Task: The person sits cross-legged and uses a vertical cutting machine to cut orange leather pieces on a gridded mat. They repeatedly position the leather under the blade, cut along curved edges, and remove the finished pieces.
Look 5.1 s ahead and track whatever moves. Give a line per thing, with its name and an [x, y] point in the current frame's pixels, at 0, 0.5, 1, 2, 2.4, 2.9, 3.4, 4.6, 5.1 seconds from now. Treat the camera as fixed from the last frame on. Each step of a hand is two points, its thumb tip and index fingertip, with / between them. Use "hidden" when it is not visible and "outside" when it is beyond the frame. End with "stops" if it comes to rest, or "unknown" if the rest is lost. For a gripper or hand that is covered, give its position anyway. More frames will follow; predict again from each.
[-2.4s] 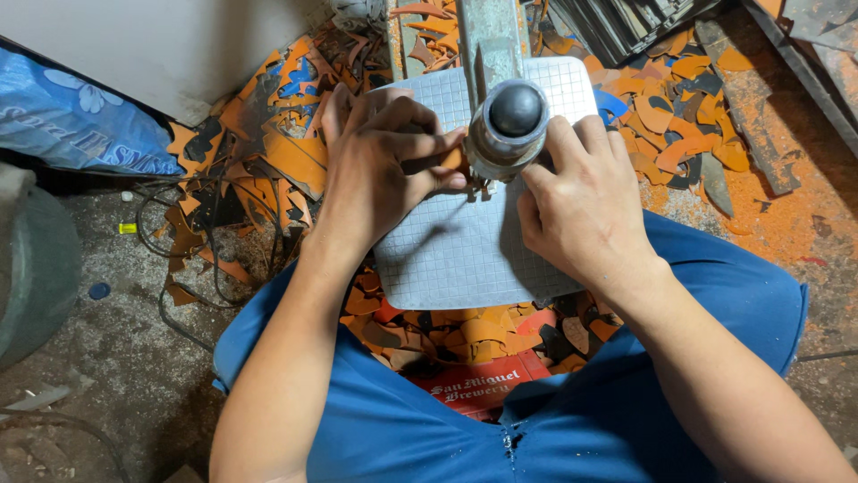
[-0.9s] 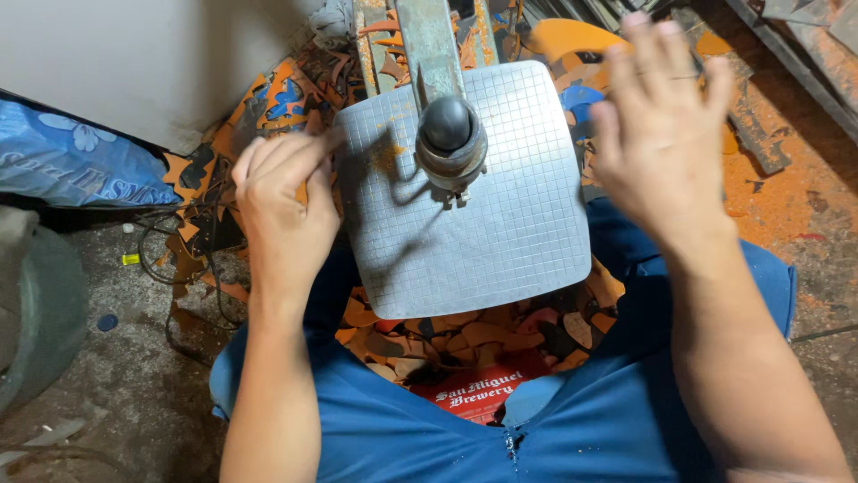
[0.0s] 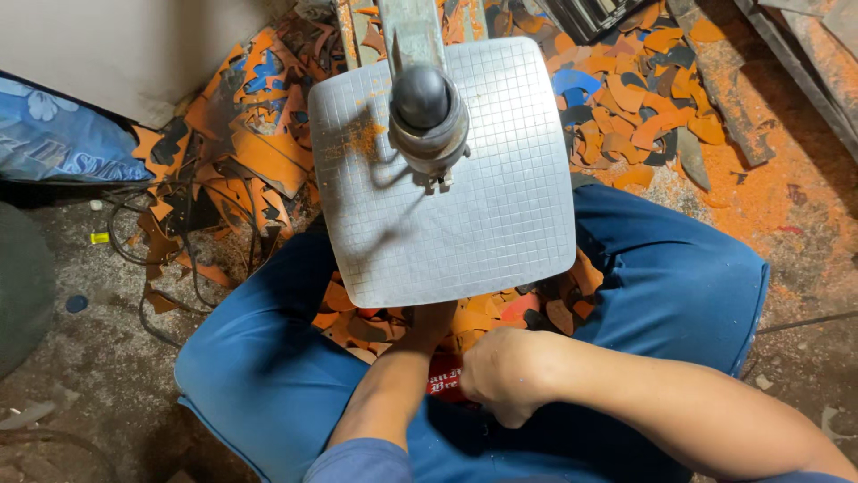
fan-shaped orange leather piece: hidden [539, 361] [475, 255] [467, 255] [461, 232] [452, 232] [446, 225] stops
left hand: [458, 316]/[450, 310] [465, 315]/[459, 311] [497, 372]/[504, 355] [459, 276]/[452, 246] [445, 264]/[411, 214] [449, 264]/[423, 222] [447, 260]/[426, 219] [445, 246]/[428, 208] [442, 242]/[427, 208]
right hand: [515, 406]/[508, 397] [499, 413]/[505, 401] [508, 284]/[517, 282] [528, 233]/[508, 200] [500, 249]/[496, 212] [493, 268]/[482, 229] [484, 262]/[477, 225] [482, 250]/[486, 230] [482, 249]/[482, 225]

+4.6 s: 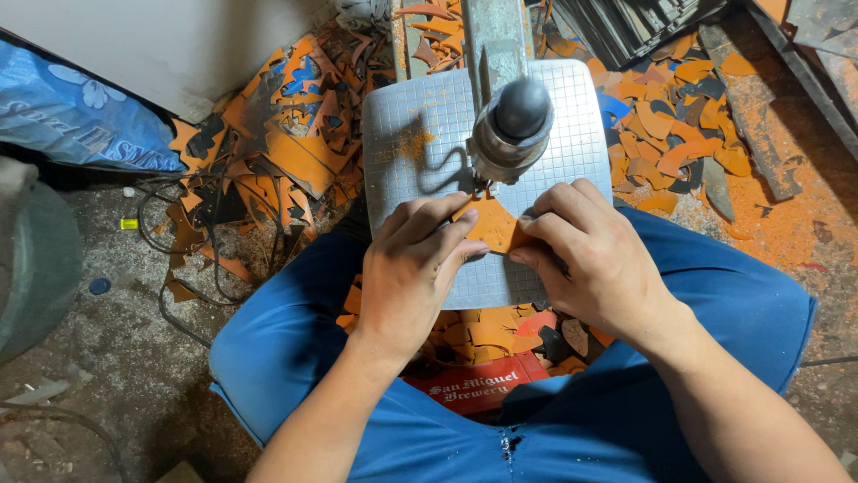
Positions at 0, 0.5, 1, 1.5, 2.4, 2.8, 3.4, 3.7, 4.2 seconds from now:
fan-shaped orange leather piece: [489, 225] [489, 225] [486, 223] [479, 220] [472, 212] [472, 210] [475, 207] stops
left hand: [483, 251]/[471, 212] [481, 247]/[470, 213] [478, 249]/[468, 212] [468, 241]/[461, 211] [461, 232]/[462, 190] [461, 230]/[457, 190] [465, 236]/[459, 181] [475, 226]/[461, 183] [476, 220]/[457, 187]
right hand: [520, 258]/[527, 239] [519, 257]/[524, 233] [511, 253]/[520, 238] [498, 251]/[511, 235] [481, 246]/[503, 232] [480, 240]/[502, 226] [482, 231]/[503, 224] [482, 231]/[505, 224] [480, 233]/[514, 228]

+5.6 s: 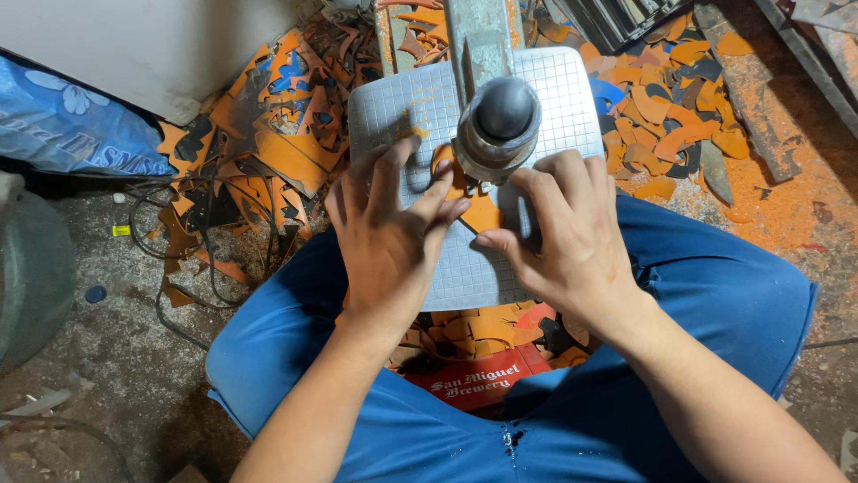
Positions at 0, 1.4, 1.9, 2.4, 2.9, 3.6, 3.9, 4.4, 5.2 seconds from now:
fan-shaped orange leather piece: [469, 199] [467, 194] [469, 191] [469, 187] [469, 180] [467, 175] [466, 171] [462, 162] [436, 248]
left hand: [462, 209]/[450, 170] [463, 193]/[452, 149] [458, 181]/[453, 152] [457, 171]/[452, 152] [455, 160]/[449, 147] [464, 144]/[458, 137] [464, 141]/[464, 124] [462, 127]/[466, 111] [428, 255]/[409, 233]
right hand: [479, 238]/[511, 179] [471, 231]/[492, 168] [467, 226]/[497, 173] [469, 218]/[507, 179] [460, 214]/[495, 154] [456, 207]/[498, 140] [454, 204]/[492, 137] [451, 192]/[489, 132] [514, 269]/[538, 194]

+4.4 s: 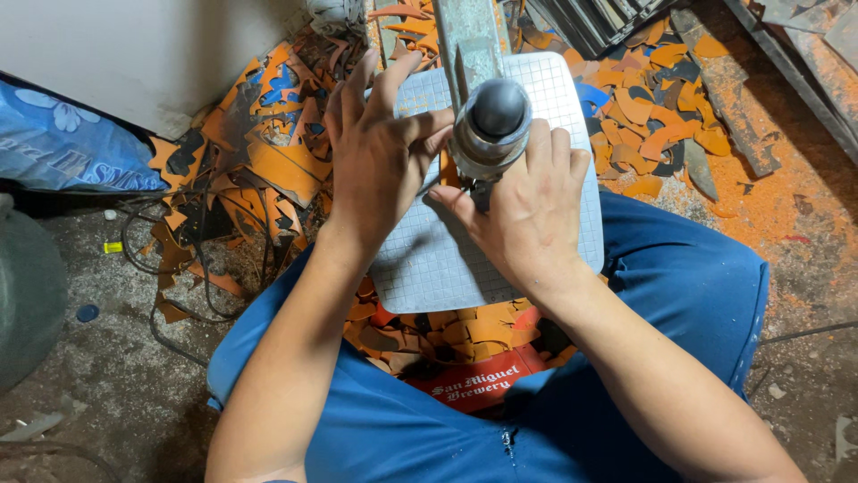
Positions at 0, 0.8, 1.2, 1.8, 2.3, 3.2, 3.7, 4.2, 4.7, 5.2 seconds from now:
fan-shaped orange leather piece: [449, 168] [425, 253] [445, 265] [520, 249] hidden hidden hidden hidden hidden hidden
crescent orange leather piece: hidden hidden hidden hidden hidden hidden [518, 268] [510, 264] [554, 291] [610, 333]
small triangular orange offcut: hidden hidden hidden hidden hidden hidden [446, 258] [442, 267] [515, 322] [456, 258]
thin orange leather sliver: hidden [494, 220] [494, 220] [563, 211] hidden hidden hidden hidden hidden hidden
left hand: [448, 133]/[451, 118] [417, 260]/[398, 239] [440, 277]/[420, 248] [494, 293]/[499, 251] [511, 408]/[492, 392] [522, 400]/[531, 384] [480, 280]/[446, 216] [455, 279]/[439, 248] [509, 332]/[516, 321] [480, 262]/[473, 259]
right hand: [439, 197]/[474, 138] [503, 271]/[523, 198] [508, 278]/[515, 206] [544, 291]/[547, 231] [574, 279]/[599, 282] [583, 265]/[582, 271] [534, 253]/[538, 217] [548, 251]/[551, 205] [550, 269]/[525, 220] [616, 325]/[693, 307]

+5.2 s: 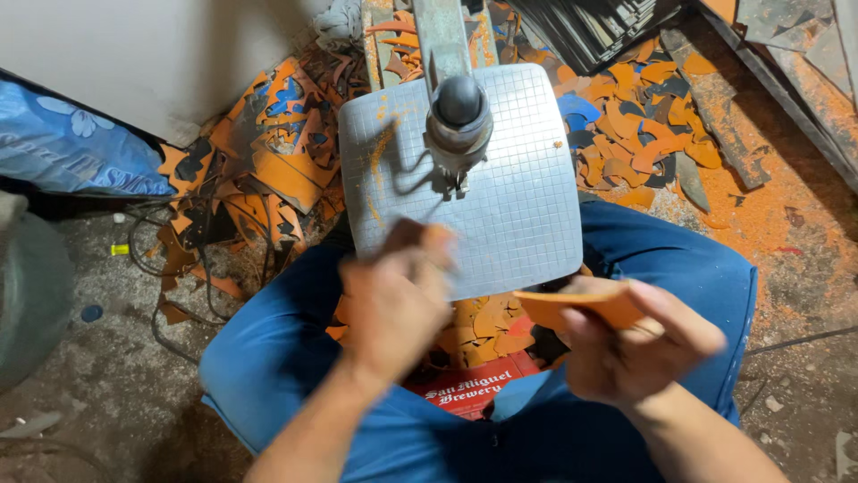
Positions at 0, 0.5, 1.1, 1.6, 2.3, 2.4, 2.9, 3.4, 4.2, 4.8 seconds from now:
crescent orange leather piece: [579, 307] [553, 258] [479, 240] [466, 225] [466, 221] [467, 220] [466, 220] [466, 218] [462, 215] [459, 212]
left hand: [459, 242]/[453, 238] [483, 388]/[477, 380] [465, 271]/[455, 233] [447, 252]/[441, 216] [446, 241]/[442, 209] [444, 239]/[443, 209] [444, 235]/[441, 208] [444, 235]/[443, 204] [443, 226]/[439, 197] [440, 221]/[440, 187]
right hand: [585, 301]/[652, 279] [577, 243]/[619, 196] [512, 269]/[513, 233] [494, 255]/[495, 223] [491, 247]/[496, 216] [490, 244]/[496, 215] [488, 240]/[498, 214] [484, 242]/[499, 216] [477, 240]/[495, 221] [474, 241]/[494, 221]

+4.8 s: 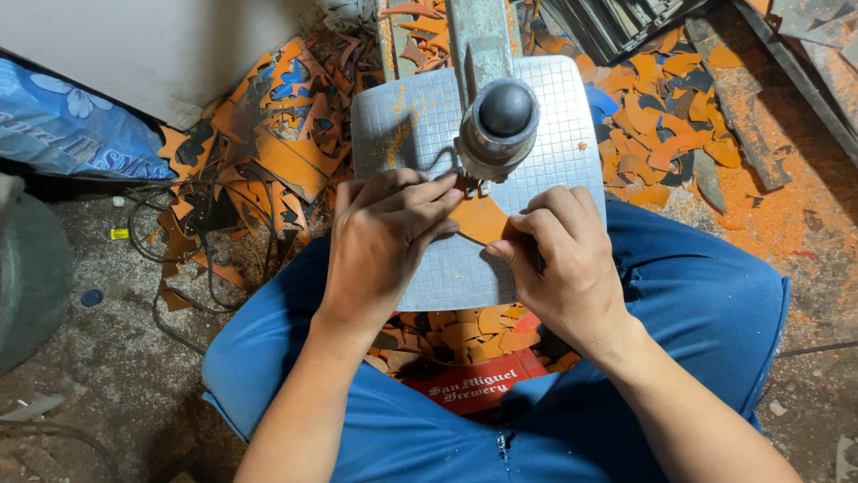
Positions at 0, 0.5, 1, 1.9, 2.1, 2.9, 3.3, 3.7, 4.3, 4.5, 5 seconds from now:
crescent orange leather piece: [479, 217] [476, 215] [475, 212] [477, 211] [476, 209] [475, 209] [473, 208] stops
left hand: [458, 226]/[459, 190] [453, 220]/[454, 186] [462, 239]/[448, 195] [475, 232]/[451, 189] [473, 229]/[450, 188] [471, 225]/[449, 181] [467, 224]/[448, 170] [462, 224]/[451, 166] [460, 217]/[452, 160] stops
right hand: [493, 248]/[516, 228] [486, 243]/[513, 227] [484, 245]/[513, 229] [502, 248]/[517, 233] [499, 246]/[516, 230] [493, 241]/[518, 230] [487, 241]/[513, 233] [483, 237]/[510, 228] [479, 236]/[506, 227] stops

